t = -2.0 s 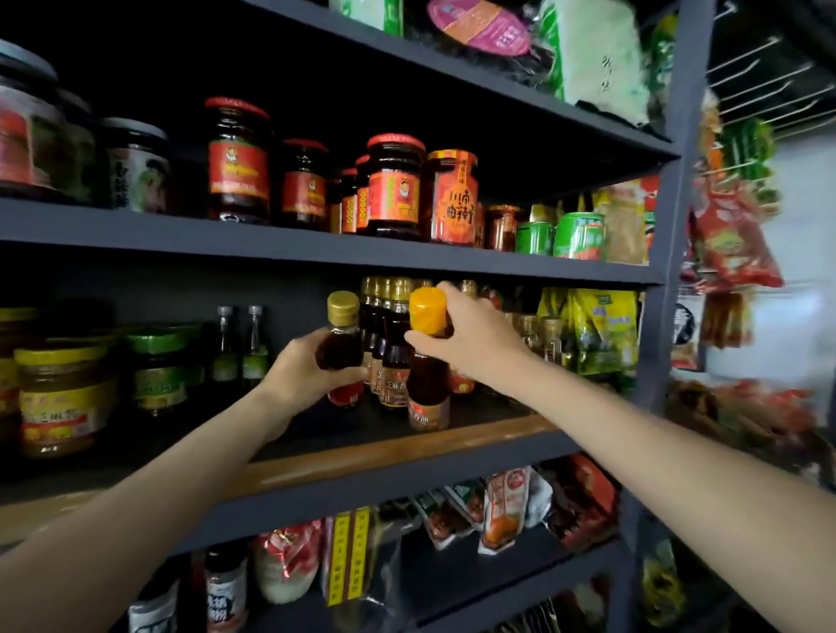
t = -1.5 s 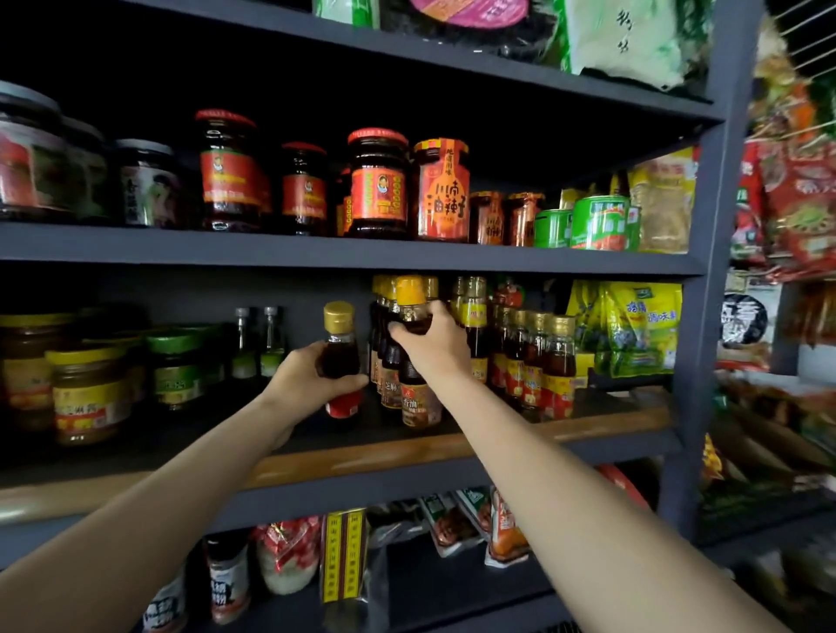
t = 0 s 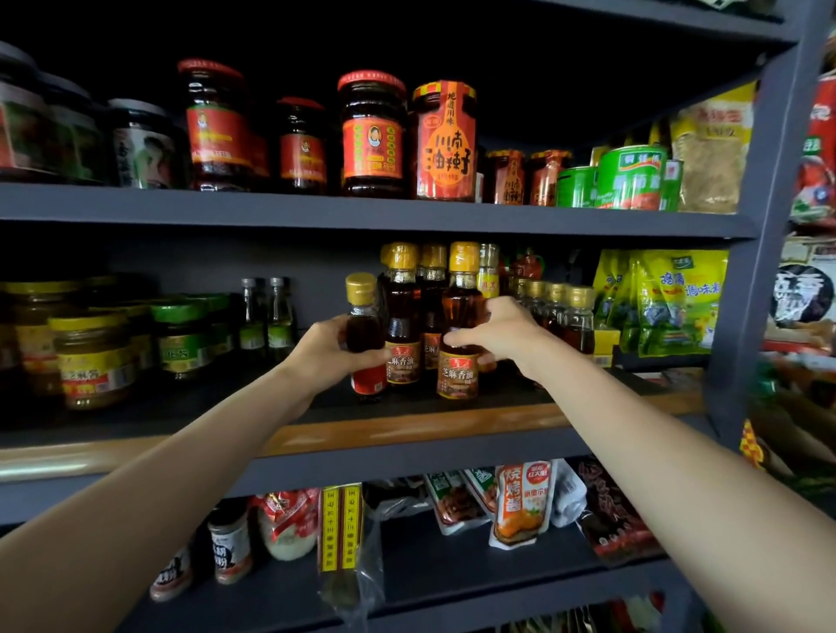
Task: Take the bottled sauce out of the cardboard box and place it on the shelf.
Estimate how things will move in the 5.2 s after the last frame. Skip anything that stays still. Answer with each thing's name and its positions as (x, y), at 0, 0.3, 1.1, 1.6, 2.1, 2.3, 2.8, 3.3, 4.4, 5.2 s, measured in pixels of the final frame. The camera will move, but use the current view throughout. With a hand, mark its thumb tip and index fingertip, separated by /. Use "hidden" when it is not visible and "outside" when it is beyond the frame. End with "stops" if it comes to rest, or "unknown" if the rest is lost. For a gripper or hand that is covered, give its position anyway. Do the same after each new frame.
tall sesame oil bottle with brown label: (460, 324) (450, 318) (448, 309) stops
small sesame oil bottle with red-yellow label: (366, 335) (366, 334) (438, 324) (523, 298) (590, 312) (652, 309) (586, 328) hidden (573, 336) (573, 336)
small sesame oil bottle with red-yellow label: (579, 329) (579, 329) (579, 329) (579, 329) (579, 329) (579, 329) (579, 329) (590, 343) (624, 336) (624, 335)
left hand: (393, 351)/(380, 324) (393, 347)/(379, 322) (461, 323)/(441, 311) (515, 354)/(507, 323) (571, 352)/(573, 336) (565, 347)/(545, 344) (561, 358)/(540, 353) (580, 367)/(554, 354) (584, 278)/(566, 268) (574, 278)/(581, 272)
right hand: (444, 338)/(476, 309) (440, 331)/(461, 307) (412, 289)/(437, 287) (497, 289)/(516, 286) (577, 298)/(575, 284) (628, 301)/(644, 287) (574, 339)/(588, 311) (593, 290)/(589, 314) (603, 327)/(620, 302) (608, 326)/(616, 302)

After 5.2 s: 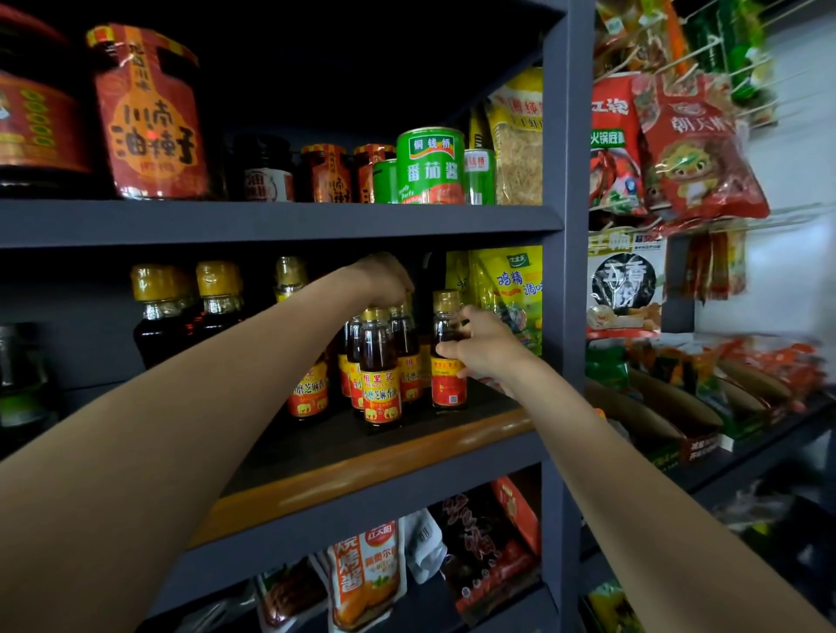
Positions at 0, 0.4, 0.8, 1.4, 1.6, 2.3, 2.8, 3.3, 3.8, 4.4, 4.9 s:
small sesame oil bottle with red-yellow label: (448, 352) (420, 356) (421, 359) (415, 358) (412, 357) (403, 355) (323, 383) hidden hidden hidden hidden
left hand: (396, 289)/(410, 280) (386, 284)/(400, 289) (396, 289)/(410, 286) (384, 311)/(338, 278) (395, 362)/(341, 318) (386, 380)/(358, 349) (165, 380)/(160, 338) unknown
right hand: (440, 341)/(451, 311) (419, 359)/(419, 333) (409, 361)/(424, 335) (414, 386)/(424, 351) (413, 387)/(427, 335) (402, 377)/(403, 343) (223, 354)/(204, 348) unknown

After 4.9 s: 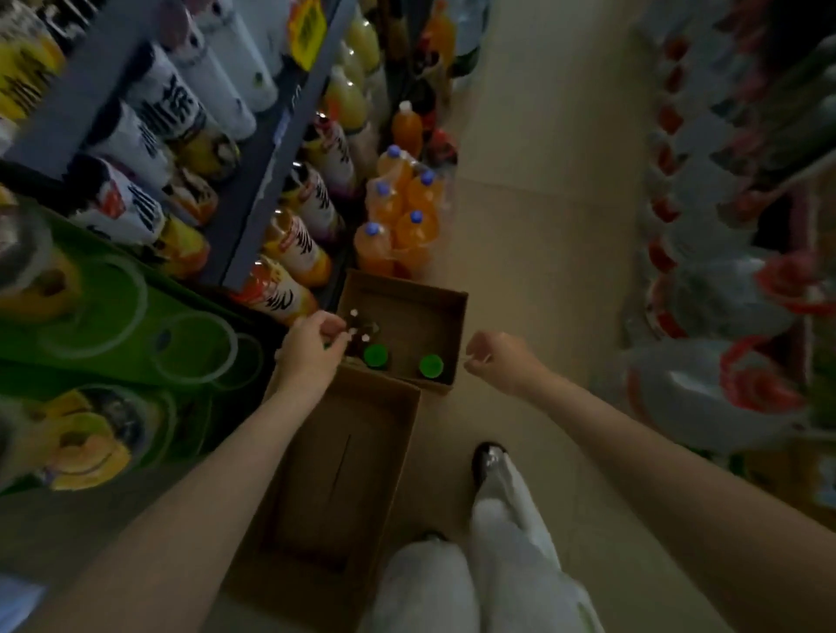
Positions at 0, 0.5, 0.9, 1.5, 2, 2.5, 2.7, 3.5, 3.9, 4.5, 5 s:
clear bottle with white cap and green label: (366, 339) (366, 339) (363, 331) (338, 319) (335, 316) (331, 317) (339, 313) hidden hidden hidden hidden
clear bottle with white cap and green label: (354, 333) (354, 333) (354, 333) (354, 333) (369, 319) (364, 315) (383, 309) hidden hidden hidden hidden
left hand: (347, 331)/(349, 327) (349, 310)/(351, 304) (351, 325)/(352, 316) (349, 315)/(350, 312) (347, 311)/(347, 309) (343, 311)/(341, 307) (350, 305)/(349, 303) unknown
right hand: (468, 360)/(468, 351) (380, 339)/(369, 325) (367, 334)/(363, 330) (364, 332)/(353, 324) (367, 306)/(364, 304) (354, 312)/(352, 305) (358, 304)/(362, 303) unknown

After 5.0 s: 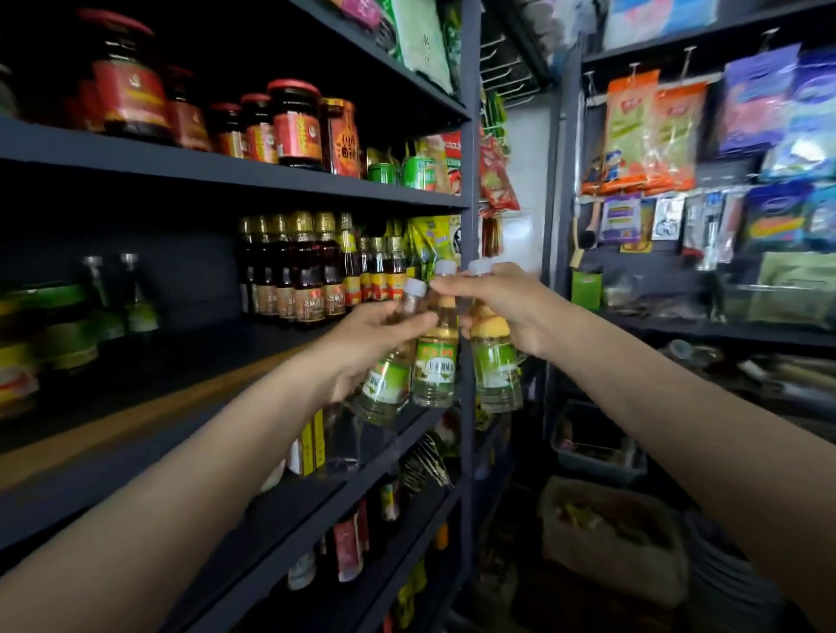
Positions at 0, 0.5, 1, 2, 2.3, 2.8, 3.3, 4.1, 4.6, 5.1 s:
clear bottle with white cap and green label: (392, 356) (390, 261) (393, 268) (213, 298) (161, 309) (152, 310) (140, 306) (126, 303) (144, 286) (144, 286)
clear bottle with white cap and green label: (438, 339) (443, 247) (431, 258) (272, 280) (198, 304) (191, 308) (160, 307) (140, 310) (153, 277) (153, 277)
clear bottle with white cap and green label: (492, 342) (467, 254) (452, 260) (311, 275) (240, 298) (250, 312) (217, 321) (213, 331) (195, 311) (179, 314)
left hand: (439, 317)/(444, 323) (388, 233)/(396, 243) (382, 252)/(390, 258) (218, 276)/(223, 269) (166, 286)/(162, 282) (168, 332)/(157, 324) (114, 332)/(105, 332) (147, 357)/(137, 345) (203, 331)/(195, 321) (150, 347)/(151, 337)
right hand: (425, 280)/(435, 294) (443, 219)/(445, 224) (427, 232)/(434, 243) (261, 235)/(256, 241) (178, 264)/(191, 256) (184, 312)/(186, 299) (156, 318)/(154, 292) (162, 322)/(153, 301) (135, 264)/(161, 277) (167, 315)/(159, 303)

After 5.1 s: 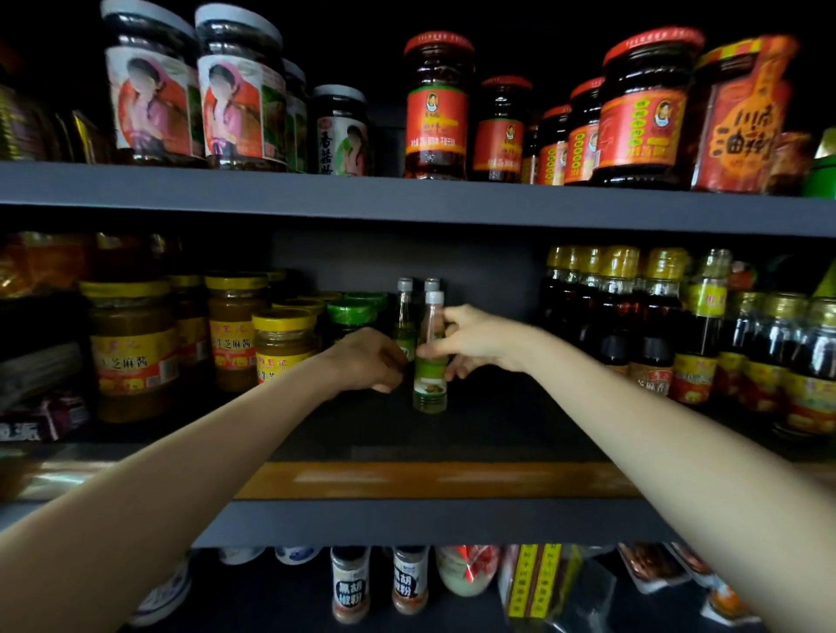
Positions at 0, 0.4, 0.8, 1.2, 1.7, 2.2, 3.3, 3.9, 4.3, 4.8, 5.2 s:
clear bottle with white cap and green label: (431, 355) (406, 345) (403, 341) (408, 349) hidden hidden hidden hidden hidden hidden hidden
left hand: (398, 381)/(407, 369) (363, 387)/(382, 384) (359, 393)/(380, 385) (363, 364)/(380, 353) outside unknown
right hand: (415, 355)/(420, 338) (386, 348)/(400, 327) (387, 352)/(402, 333) (443, 323)/(413, 334) outside unknown

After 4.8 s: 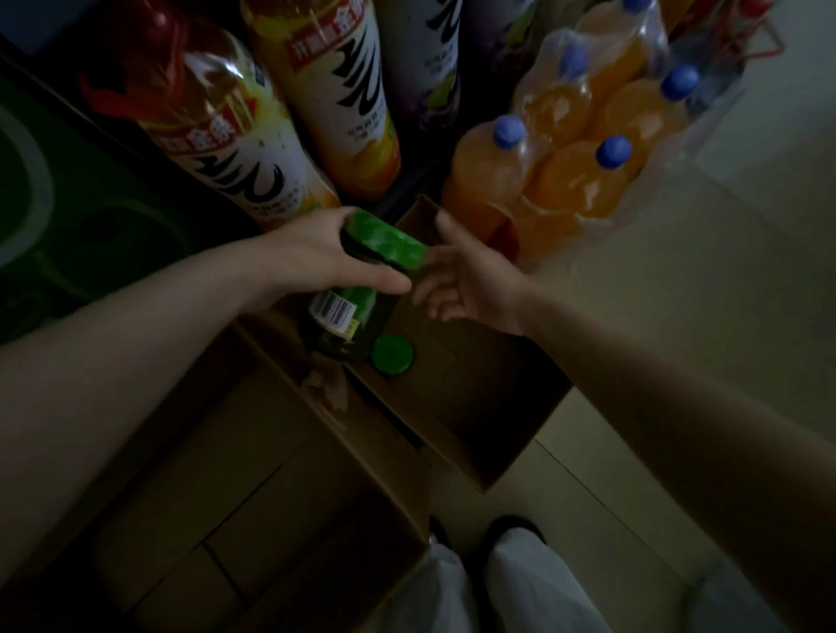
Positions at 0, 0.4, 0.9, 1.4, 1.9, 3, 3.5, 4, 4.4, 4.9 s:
green-lidded sauce jar: (393, 355) (384, 358) (565, 273) hidden hidden hidden hidden hidden hidden hidden
left hand: (414, 287)/(402, 245) (404, 266)/(381, 224) unknown
right hand: (419, 232)/(400, 277) (390, 380)/(361, 346) unknown

